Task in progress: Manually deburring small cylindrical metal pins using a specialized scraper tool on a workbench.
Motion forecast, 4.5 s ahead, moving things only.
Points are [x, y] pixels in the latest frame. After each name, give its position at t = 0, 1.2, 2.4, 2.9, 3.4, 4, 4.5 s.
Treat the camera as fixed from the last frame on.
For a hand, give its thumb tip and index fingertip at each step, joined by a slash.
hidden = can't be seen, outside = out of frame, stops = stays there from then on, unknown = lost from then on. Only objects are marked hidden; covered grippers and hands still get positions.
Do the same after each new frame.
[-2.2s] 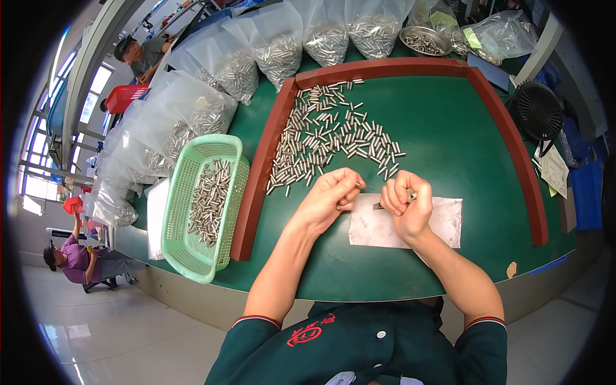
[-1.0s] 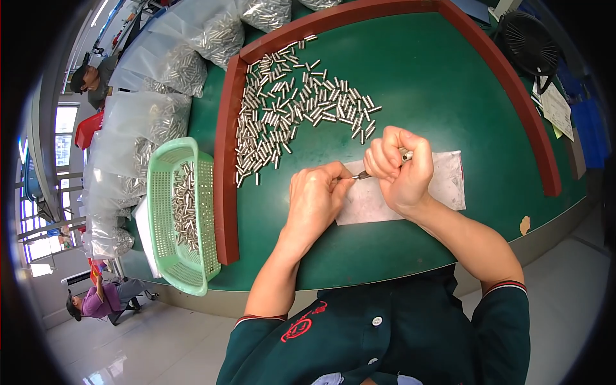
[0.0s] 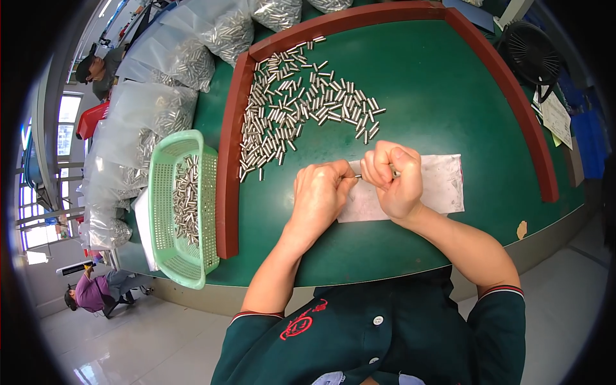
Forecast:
small metal pin: hidden hidden hidden [319, 140] [322, 143] [361, 175] [359, 175]
left hand: [350, 179]/[344, 178] [158, 188]/[150, 188] [296, 139]/[297, 132] [314, 146]/[317, 137] [317, 148]/[323, 137] [353, 179]/[352, 175] [351, 179]/[349, 175]
right hand: [391, 146]/[389, 177] [392, 135]/[392, 164] [396, 133]/[396, 163] unknown

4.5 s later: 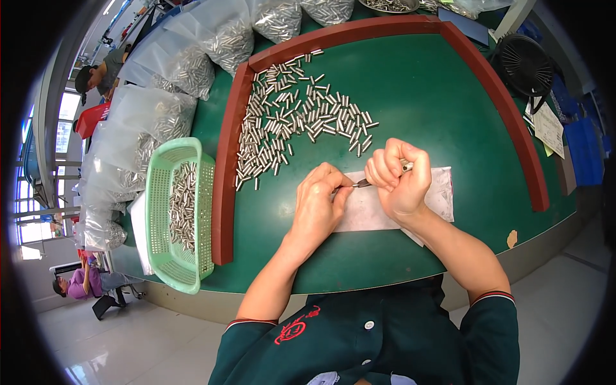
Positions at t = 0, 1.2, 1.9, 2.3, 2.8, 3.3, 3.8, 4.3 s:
small metal pin: [352, 186] [328, 163] hidden hidden hidden hidden hidden hidden
small metal pin: hidden hidden hidden [308, 145] [314, 156] [355, 188] stops
left hand: [345, 189]/[343, 185] [322, 163]/[333, 157] [270, 142]/[274, 153] [302, 155]/[297, 155] [307, 163]/[312, 158] [347, 191]/[341, 190] stops

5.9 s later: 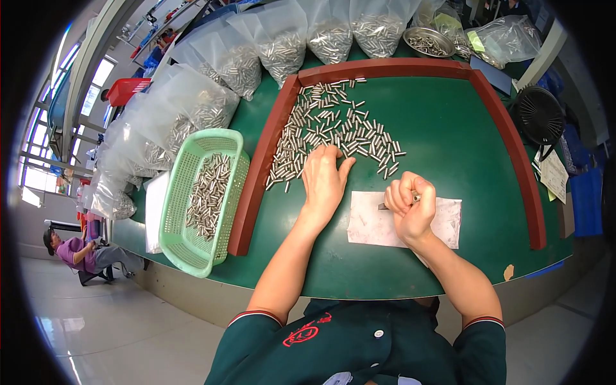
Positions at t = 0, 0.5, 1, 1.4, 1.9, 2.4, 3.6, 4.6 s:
small metal pin: hidden [356, 171] [355, 175] [373, 211] [376, 210] [375, 211] hidden hidden
left hand: [346, 159]/[334, 159] [347, 173]/[350, 173] [349, 173]/[358, 174] [373, 214]/[368, 208] [370, 212]/[364, 211] [371, 212]/[364, 210] [321, 169]/[310, 170] [359, 187]/[360, 186]

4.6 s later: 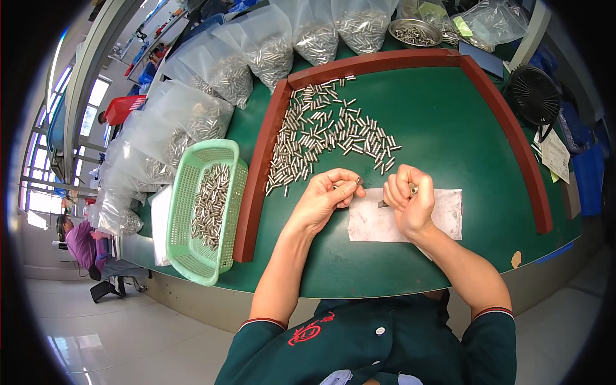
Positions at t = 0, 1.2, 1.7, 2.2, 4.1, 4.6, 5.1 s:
small metal pin: [358, 181] [374, 211] [376, 210] [343, 170] hidden hidden hidden
left hand: [355, 184]/[357, 183] [364, 214]/[361, 212] [368, 213]/[364, 213] [335, 173]/[337, 171] [322, 164]/[331, 160] [321, 160]/[334, 159] [306, 154]/[305, 164]
right hand: [408, 170]/[408, 195] [409, 169]/[412, 192] [402, 180]/[403, 205] [402, 175]/[404, 198] [412, 162]/[411, 184] stops

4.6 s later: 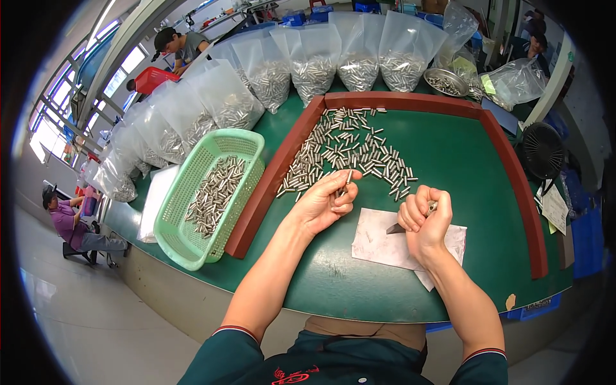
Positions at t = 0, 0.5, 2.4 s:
left hand: [343, 174]/[355, 177] [327, 167]/[323, 177] [335, 173]/[330, 172]

